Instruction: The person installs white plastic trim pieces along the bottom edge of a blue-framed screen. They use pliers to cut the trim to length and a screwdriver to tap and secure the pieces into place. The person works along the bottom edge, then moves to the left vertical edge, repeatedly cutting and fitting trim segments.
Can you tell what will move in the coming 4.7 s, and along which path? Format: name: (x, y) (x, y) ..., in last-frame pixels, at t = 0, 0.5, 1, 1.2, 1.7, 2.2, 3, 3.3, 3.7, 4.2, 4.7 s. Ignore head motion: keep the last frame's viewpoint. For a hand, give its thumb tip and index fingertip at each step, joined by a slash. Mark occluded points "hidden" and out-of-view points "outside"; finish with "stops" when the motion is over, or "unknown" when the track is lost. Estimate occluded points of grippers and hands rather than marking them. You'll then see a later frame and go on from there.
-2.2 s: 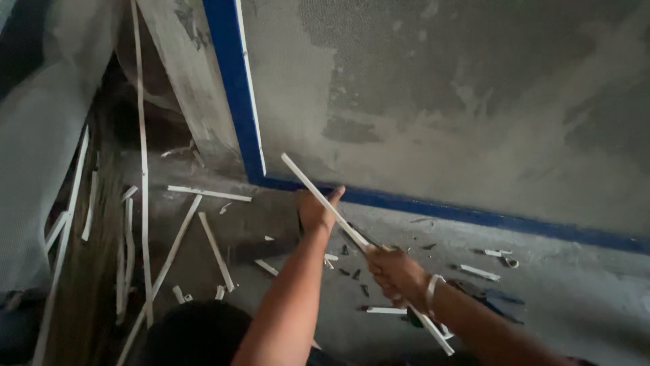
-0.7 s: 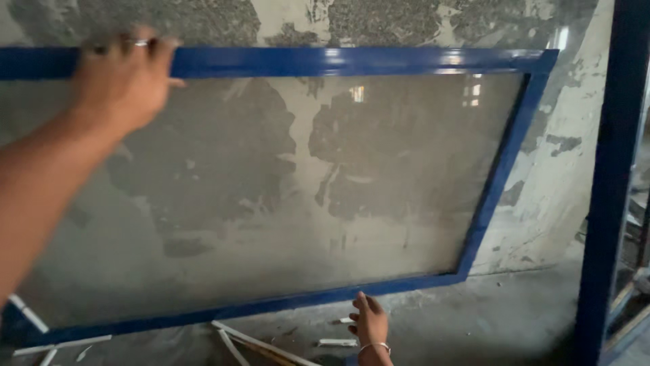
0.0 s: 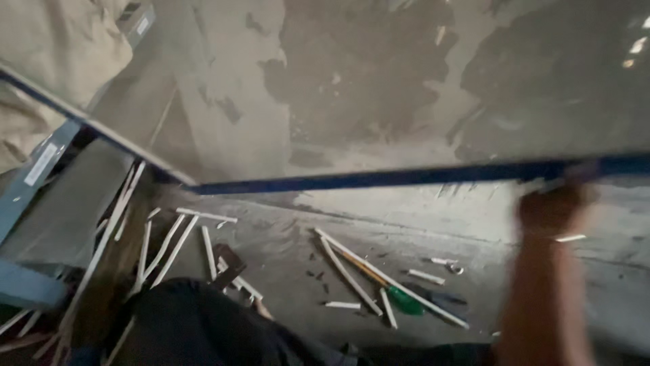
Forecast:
blue-framed glass panel: (366, 81) (372, 112) (374, 134) (364, 144) stops
green-handled screwdriver: (381, 283) (381, 283) (381, 283) (381, 283) (383, 284) (363, 243) (389, 174) (402, 173) (400, 173) (412, 167) (412, 168)
blue-handled pliers: (437, 298) (437, 298) (437, 298) (437, 298) (437, 298) (415, 299) (424, 299) (425, 296) (425, 297) (430, 307) (494, 239)
right hand: (589, 157)/(584, 143) (467, 130)/(473, 103) (533, 127)/(573, 95) (461, 228)/(481, 216) (402, 308)/(402, 296) (409, 290)/(409, 281) (428, 308)/(438, 280) (426, 305)/(435, 278) (426, 305)/(433, 278) (422, 319)/(448, 303) (509, 242)/(492, 240)

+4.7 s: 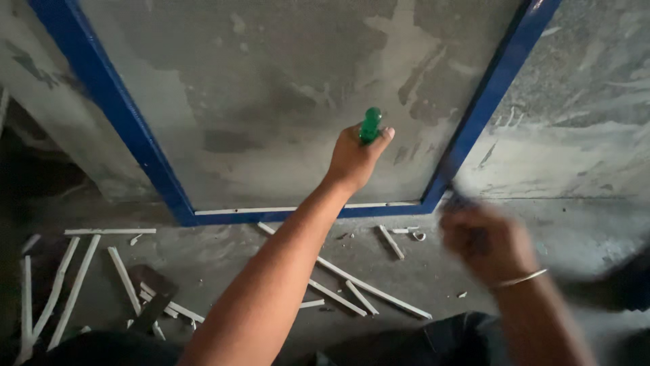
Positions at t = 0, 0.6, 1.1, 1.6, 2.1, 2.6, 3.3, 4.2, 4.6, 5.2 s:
green-handled screwdriver: (366, 142) (360, 147) (366, 145) (367, 138) (363, 136) (360, 145) (357, 193) (412, 233) (418, 257) (409, 264)
blue-handled pliers: (459, 201) (548, 41) (410, 106) (404, 109) (397, 112) (448, 259) (440, 255) stops
left hand: (392, 131)/(378, 150) (390, 132)/(373, 153) (392, 130)/(379, 143) (390, 125)/(379, 137) (386, 123)/(376, 136) (343, 198)/(334, 183) (319, 231)/(315, 210) (303, 217)/(296, 192) (307, 234)/(289, 189) (302, 237)/(282, 190)
right hand: (477, 205)/(458, 204) (457, 119)/(457, 92) (474, 109)/(478, 93) (459, 82)/(464, 66) (444, 131)/(445, 120) (450, 263)/(463, 244) (343, 183)/(337, 188) (438, 261)/(417, 237) (458, 290)/(429, 265) (442, 301)/(425, 274)

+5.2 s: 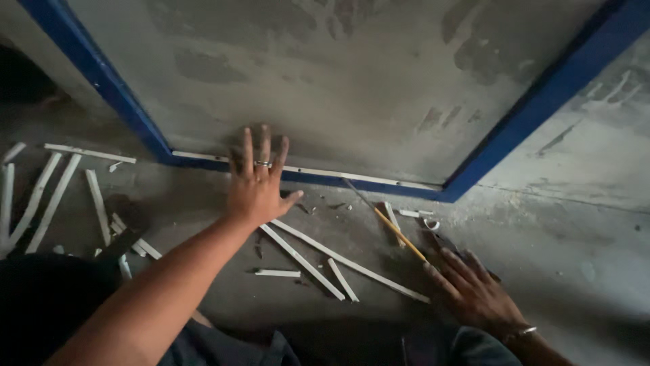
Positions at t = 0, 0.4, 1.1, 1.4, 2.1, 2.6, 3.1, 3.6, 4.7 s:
green-handled screwdriver: (414, 250) (442, 215) (430, 235) (416, 240) (426, 225) (428, 194) (422, 223) (420, 225) (419, 232)
left hand: (301, 194)/(284, 136) (304, 196)/(288, 138) (309, 199)/(293, 140) (304, 203)/(294, 143) (306, 206)/(297, 144) (311, 207)/(299, 147) (309, 209)/(296, 151) stops
right hand: (445, 296)/(432, 263) (482, 248)/(463, 225) (450, 265)/(445, 251) (432, 271)/(426, 245) (445, 256)/(446, 243) (436, 207)/(438, 201) (434, 245)/(440, 237) (445, 248)/(445, 245) (434, 263)/(439, 238)

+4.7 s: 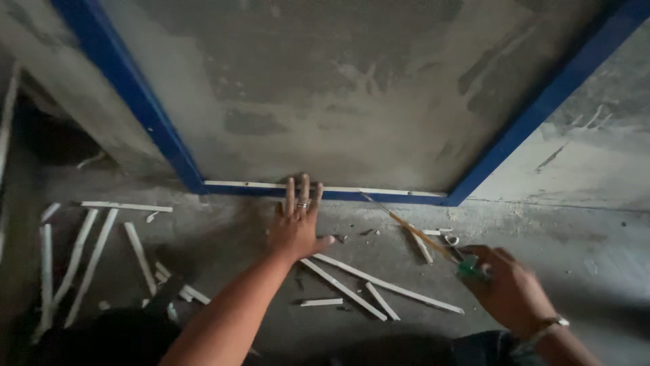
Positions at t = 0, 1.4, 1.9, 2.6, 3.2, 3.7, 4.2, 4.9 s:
green-handled screwdriver: (439, 248) (385, 196) (373, 161) (374, 169) (376, 169) (382, 157) (382, 142) (380, 145)
blue-handled pliers: (475, 266) (475, 266) (472, 264) (621, 170) outside (423, 140) outside (478, 157)
left hand: (330, 240)/(317, 184) (403, 200)/(390, 152) (388, 173)/(399, 173) (386, 187)/(382, 193) (387, 186)/(381, 187) (393, 174)/(388, 179) (390, 159)/(389, 166) (391, 158)/(389, 147)
right hand: (457, 275)/(457, 251) (382, 152)/(399, 121) (485, 288)/(499, 270) (639, 176)/(622, 160) (477, 180)/(485, 171) (490, 177)/(490, 150) (484, 131)/(496, 102) (481, 196)/(488, 184)

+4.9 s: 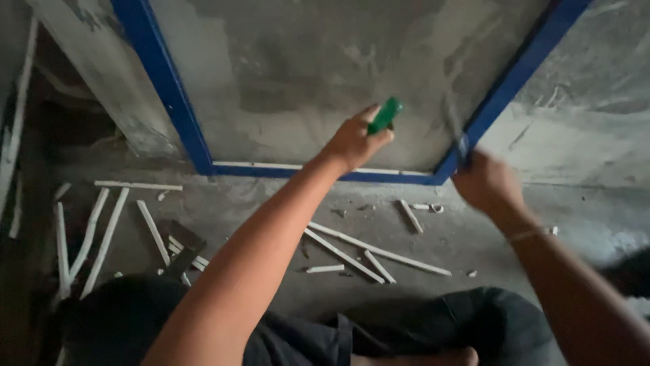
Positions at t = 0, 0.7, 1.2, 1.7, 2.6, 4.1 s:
green-handled screwdriver: (376, 127) (360, 147) (359, 242) (379, 249) (400, 223) (392, 151)
blue-handled pliers: (460, 140) (447, 208) (447, 208) (447, 208) (447, 208) hidden
left hand: (386, 138)/(383, 129) (290, 190)/(291, 165) (292, 194)/(292, 166) (290, 194)/(290, 165) (284, 194)/(285, 166) (425, 149)/(417, 133)
right hand: (463, 173)/(469, 163) (350, 121)/(350, 130) (358, 299)/(342, 276) (388, 324)/(369, 303) (422, 253)/(408, 236) (421, 105)/(436, 79)

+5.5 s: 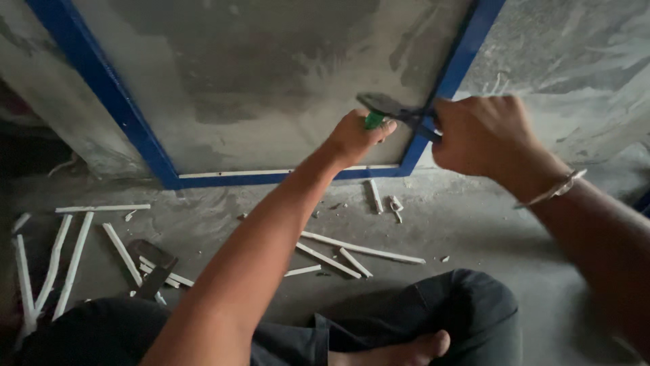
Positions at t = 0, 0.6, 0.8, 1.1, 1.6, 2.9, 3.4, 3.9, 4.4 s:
blue-framed glass panel: (279, 83) (279, 83) (279, 83) (279, 83) (279, 83) (279, 83) (279, 83) (279, 83) (288, 104)
green-handled screwdriver: (371, 125) (372, 111) (368, 112) (369, 111) (348, 131) (402, 220) (393, 218) (407, 180) (412, 181)
blue-handled pliers: (404, 114) (401, 93) (449, 92) (450, 225) (437, 217) stops
left hand: (393, 120)/(374, 140) (392, 114)/(376, 135) (390, 114)/(377, 133) (394, 108)/(381, 110) (344, 151)/(335, 109) (304, 152)/(329, 107) (297, 151)/(323, 107) (295, 149)/(287, 124) (141, 161)/(129, 164)
right hand: (451, 117)/(458, 106) (440, 98)/(454, 94) (449, 141)/(457, 137) (443, 237)/(460, 233) (329, 96)/(326, 103) (439, 261)/(419, 244) (422, 253)/(405, 217) (432, 193)/(408, 182) (430, 193)/(415, 181)

